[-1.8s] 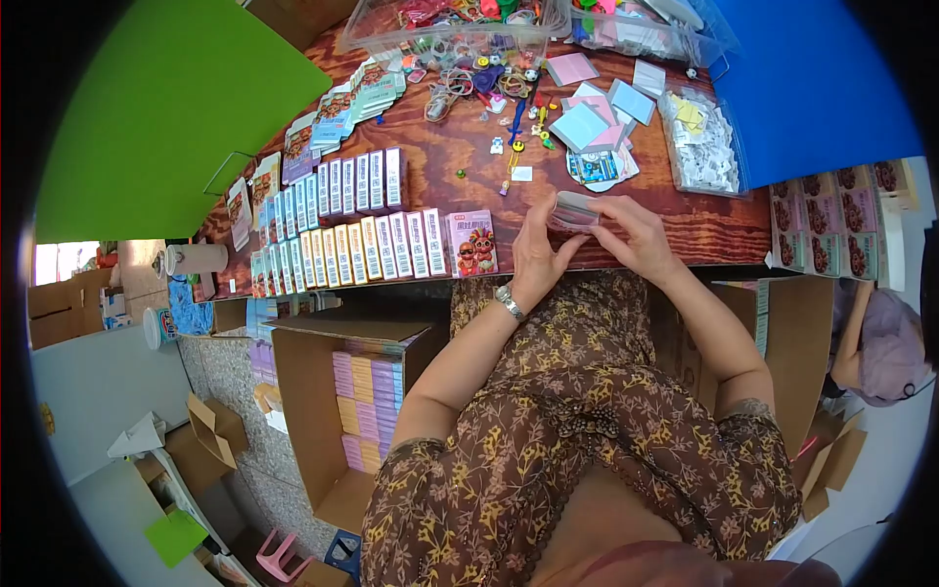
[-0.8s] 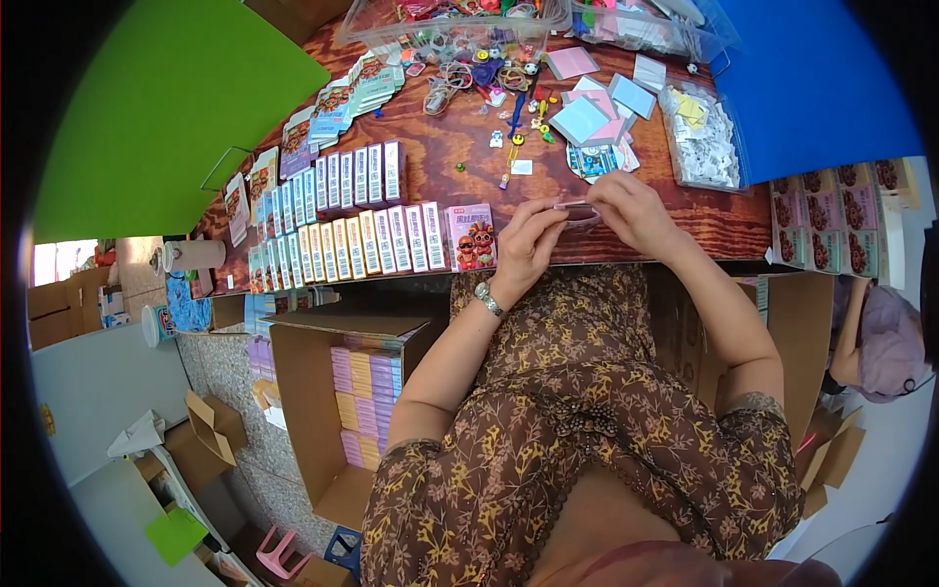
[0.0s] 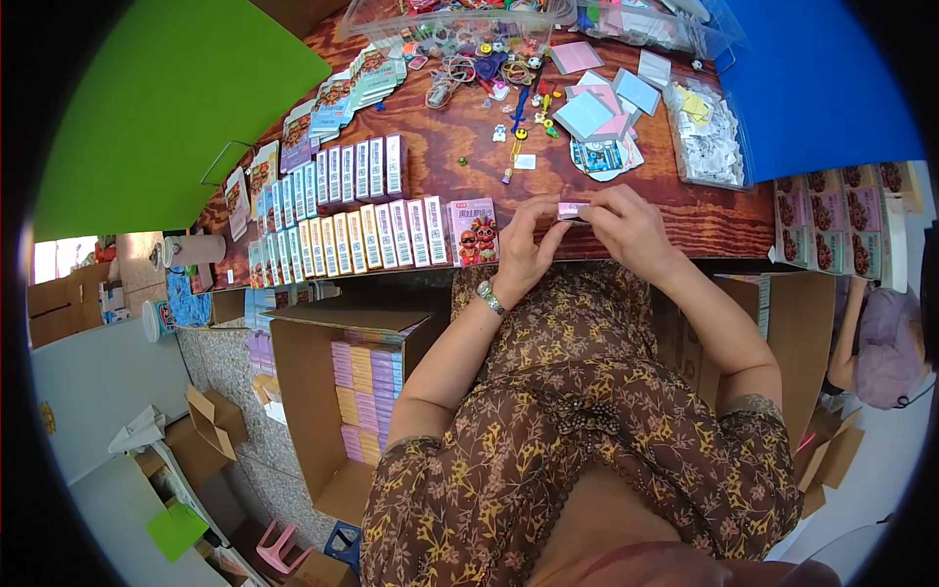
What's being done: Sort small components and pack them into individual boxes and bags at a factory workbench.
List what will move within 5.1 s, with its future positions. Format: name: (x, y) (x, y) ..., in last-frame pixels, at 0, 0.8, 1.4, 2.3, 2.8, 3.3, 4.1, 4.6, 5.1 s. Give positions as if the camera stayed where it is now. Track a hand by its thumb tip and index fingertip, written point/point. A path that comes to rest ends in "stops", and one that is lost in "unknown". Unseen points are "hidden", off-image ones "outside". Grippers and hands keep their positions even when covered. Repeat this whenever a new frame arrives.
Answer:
small pink printed box: (574, 213) (574, 198) (501, 217) (483, 225) stops
white cardboard display tray: hidden hidden outside outside outside outside (591, 122) (627, 229) (603, 222)
left hand: (565, 223)/(556, 206) (563, 216)/(561, 201) (501, 277)/(465, 257) (506, 323)/(504, 296) (493, 285)/(498, 276) (458, 237)/(463, 223) outside/(566, 21) (587, 146)/(584, 96) (564, 82)/(568, 67)
right hand: (596, 224)/(587, 212) (586, 204)/(572, 178) (527, 230)/(504, 189) (516, 253)/(499, 199) outside outside (696, 296)/(682, 282) (720, 98)/(730, 52) (652, 109)/(644, 89)

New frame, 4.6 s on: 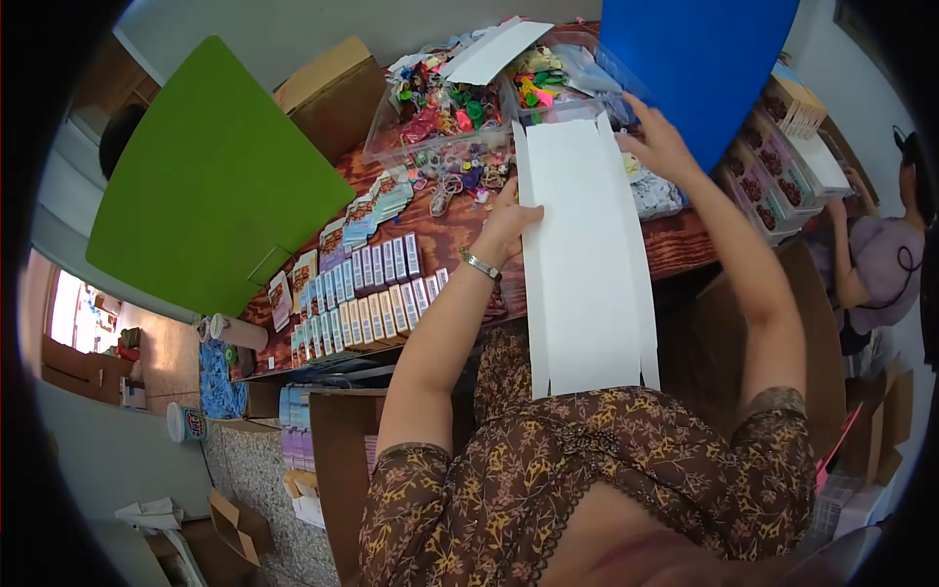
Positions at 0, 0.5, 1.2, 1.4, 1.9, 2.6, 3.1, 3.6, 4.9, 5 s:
white cardboard display tray: (587, 257) (574, 265) (586, 283) (584, 278) (579, 272) (578, 298) (579, 290) (578, 283) (578, 245) (577, 249)
left hand: (547, 212)/(538, 179) (525, 175)/(526, 163) (553, 193)/(551, 191) (552, 188)/(549, 189) (546, 176)/(542, 169) (547, 216)/(551, 209) (552, 204)/(551, 196) (545, 195)/(551, 186) (551, 165)/(528, 126) (544, 163)/(521, 139)
right hand: (623, 140)/(618, 104) (591, 174)/(583, 162) (591, 186)/(592, 187) (591, 184)/(591, 180) (591, 177)/(587, 162) (583, 221)/(581, 212) (586, 200)/(582, 196) (577, 187)/(574, 180) (611, 204)/(607, 168) (613, 204)/(611, 169)

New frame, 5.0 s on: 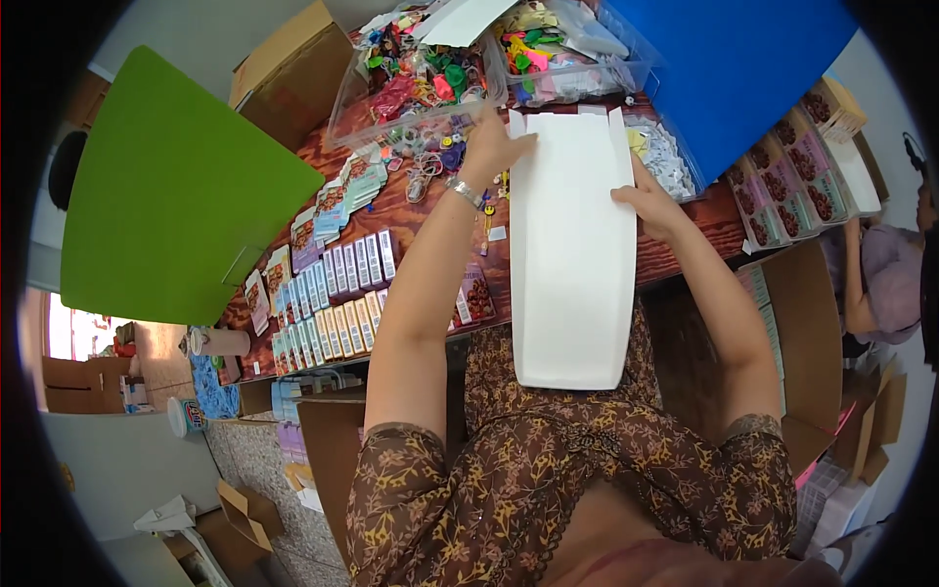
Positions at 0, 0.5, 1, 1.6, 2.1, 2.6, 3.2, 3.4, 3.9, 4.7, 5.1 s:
white cardboard display tray: (572, 249) (581, 264) (576, 266) (567, 282) (565, 277) (565, 274) (567, 276) (566, 274) (563, 271) (564, 280) (567, 282)
left hand: (531, 141)/(502, 111) (518, 164)/(517, 159) (535, 160)/(525, 147) (534, 182)/(531, 175) (532, 173)/(530, 156) (533, 170)/(529, 158) (536, 169)/(532, 169) (531, 170)/(527, 170) (535, 162)/(524, 155) (534, 177)/(529, 153) (529, 177)/(536, 165)
right hand: (614, 194)/(611, 149) (609, 161)/(598, 158) (596, 155)/(591, 146) (598, 177)/(593, 166) (589, 172)/(582, 158) (576, 166)/(579, 161) (585, 169)/(580, 162) (583, 169)/(577, 162) (578, 162)/(570, 152) (581, 184)/(564, 165) (586, 174)/(571, 161)

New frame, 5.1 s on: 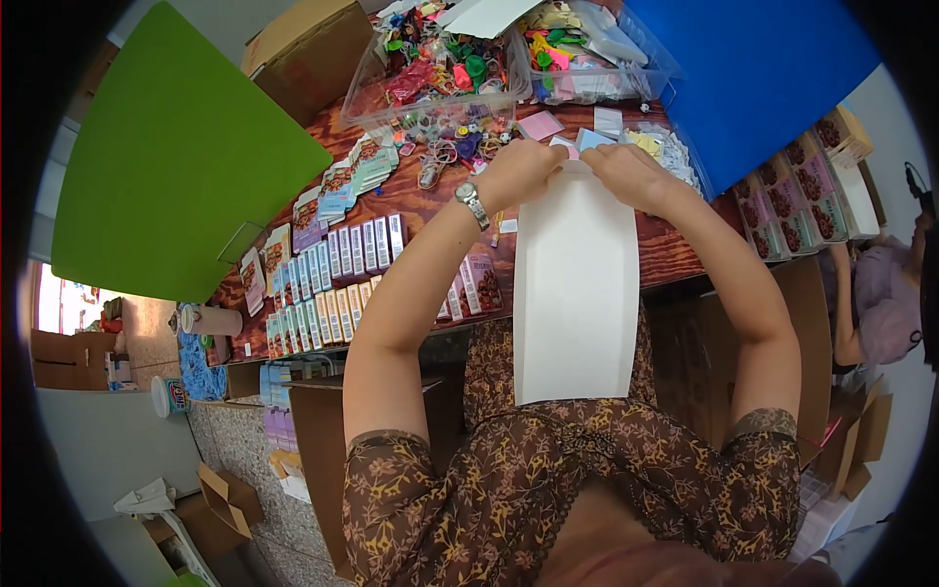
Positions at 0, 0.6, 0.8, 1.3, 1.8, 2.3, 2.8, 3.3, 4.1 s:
small pink printed box: (480, 285) (480, 285) (480, 285) (480, 285) (480, 285) (480, 285) (480, 285) (485, 277) (503, 265)
white cardboard display tray: (577, 279) (454, 225) (384, 246) (300, 311) (411, 291) (577, 220) (573, 240) (583, 237) (583, 237)
row of pink boxes: (450, 301) (450, 301) (450, 301) (450, 301) (450, 301) (450, 301) (450, 301) (428, 293) (449, 294)
pile of pastel paper pads and cards: (565, 151) (565, 151) (565, 178) (563, 141) stops
bunch of small plastic trinkets: hidden (531, 177) (531, 177) (517, 170) (515, 143) (504, 159) (494, 174) stops
left hand: (549, 172)/(557, 161) (339, 133)/(348, 111) (250, 184)/(254, 170) (201, 297)/(197, 295) (283, 299)/(278, 293) (468, 208)/(468, 184) (398, 326)/(388, 312) (437, 318)/(406, 300) (462, 334)/(431, 315)
right hand: (605, 175)/(592, 161) (583, 182)/(568, 162) (558, 239)/(543, 229) (496, 254)/(476, 244) (460, 203)/(440, 195) (629, 194)/(611, 178) (559, 247)/(540, 224) (488, 290)/(488, 267) (511, 299)/(507, 254)

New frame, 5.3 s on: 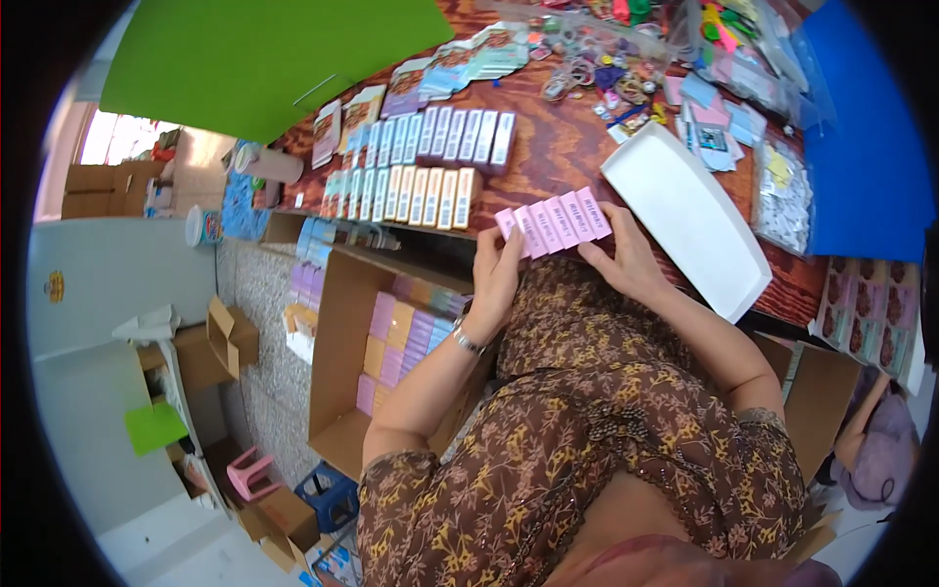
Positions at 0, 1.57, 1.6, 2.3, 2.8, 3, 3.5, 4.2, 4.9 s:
small pink printed box: (594, 213) (671, 131) stops
row of pink boxes: (546, 226) (641, 158) (642, 158) (644, 154) (641, 157) (635, 156) stops
left hand: (516, 231)/(513, 229) (644, 186)/(617, 171) (644, 187)/(618, 172) (649, 185)/(611, 130) (633, 168)/(612, 142) (626, 169)/(610, 153) (622, 169)/(612, 163) (622, 170)/(612, 162) (617, 164)/(612, 157)
right hand: (583, 248)/(597, 206) (674, 142)/(673, 123) (674, 142)/(674, 123) (667, 140)/(671, 105) (661, 153)/(663, 113) (643, 178)/(640, 155) (641, 185)/(637, 163) stops

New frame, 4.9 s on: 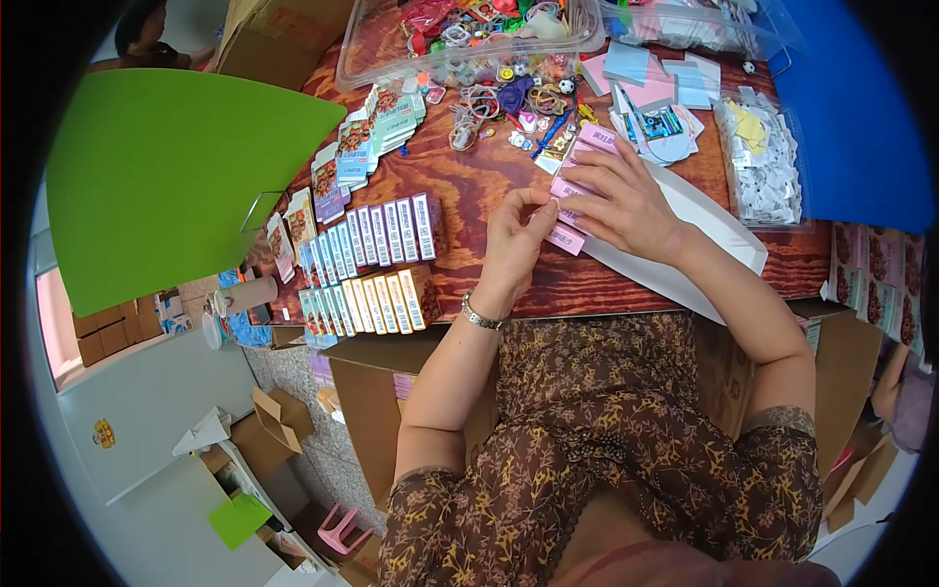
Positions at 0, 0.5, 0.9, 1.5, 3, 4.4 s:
small pink printed box: (600, 138) (598, 140) (595, 137) (618, 163) (596, 141) (596, 141)
row of pink boxes: (574, 200) (570, 199) (578, 190) (595, 215) (572, 198) (572, 198)
row of purple boxes: (393, 232) (393, 232) (393, 232) (393, 232) (413, 216) (698, 238)
left hand: (555, 206)/(549, 196) (554, 203)/(546, 197) (552, 193)/(544, 173) (594, 246)/(543, 195) (381, 237)/(370, 229) (662, 372)/(628, 265)
right hand: (583, 224)/(569, 203) (586, 216)/(574, 199) (608, 155)/(592, 121) (632, 177)/(625, 149) (450, 219)/(457, 186) (747, 209)/(740, 170)

